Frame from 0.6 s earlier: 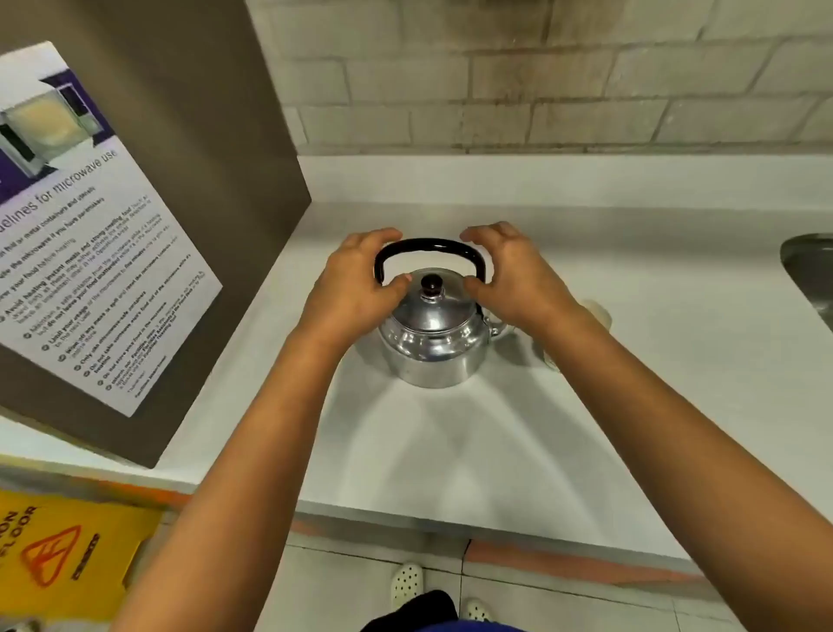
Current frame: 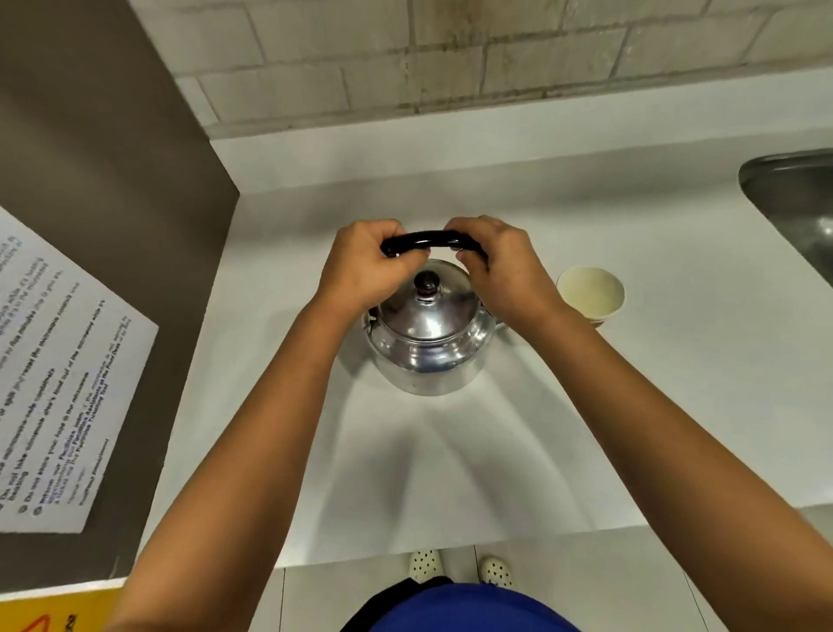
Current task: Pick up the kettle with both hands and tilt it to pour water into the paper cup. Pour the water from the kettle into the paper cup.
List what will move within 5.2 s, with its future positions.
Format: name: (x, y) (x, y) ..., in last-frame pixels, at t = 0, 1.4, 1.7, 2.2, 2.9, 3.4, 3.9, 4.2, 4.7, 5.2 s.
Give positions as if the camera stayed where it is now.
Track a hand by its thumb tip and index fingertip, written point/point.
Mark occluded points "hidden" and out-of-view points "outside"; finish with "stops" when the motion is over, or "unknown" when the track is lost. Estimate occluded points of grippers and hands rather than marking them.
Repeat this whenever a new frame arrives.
silver kettle with black handle: (428, 326) (482, 289) (490, 280) (497, 266) (493, 266) stops
left hand: (424, 252)/(417, 259) (530, 215)/(523, 216) (549, 216)/(542, 215) (572, 197)/(568, 190) (572, 193)/(564, 186) (569, 195)/(562, 190) (568, 195)/(558, 190) (568, 197)/(555, 189) (566, 191)/(553, 186) (571, 190)/(559, 183)
right hand: (464, 252)/(443, 228) (483, 342)/(509, 290) (485, 339)/(506, 296) (486, 328)/(500, 289) (483, 333)/(494, 297) (479, 337)/(491, 301) stops

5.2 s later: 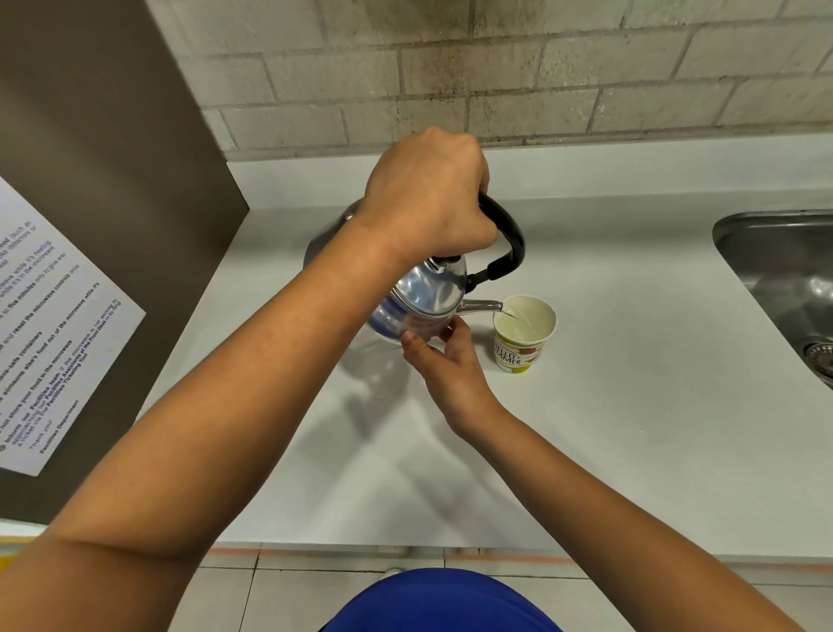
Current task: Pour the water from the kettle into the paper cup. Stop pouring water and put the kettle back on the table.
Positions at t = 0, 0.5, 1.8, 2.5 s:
silver kettle with black handle: (413, 281) (403, 286) (355, 335) (355, 344)
left hand: (469, 219)/(465, 213) (442, 223)/(440, 223) (351, 258)/(334, 259) (352, 274)/(336, 274)
right hand: (402, 341)/(422, 315) (400, 342)/(430, 310) (379, 251)/(366, 229) (379, 265)/(364, 248)

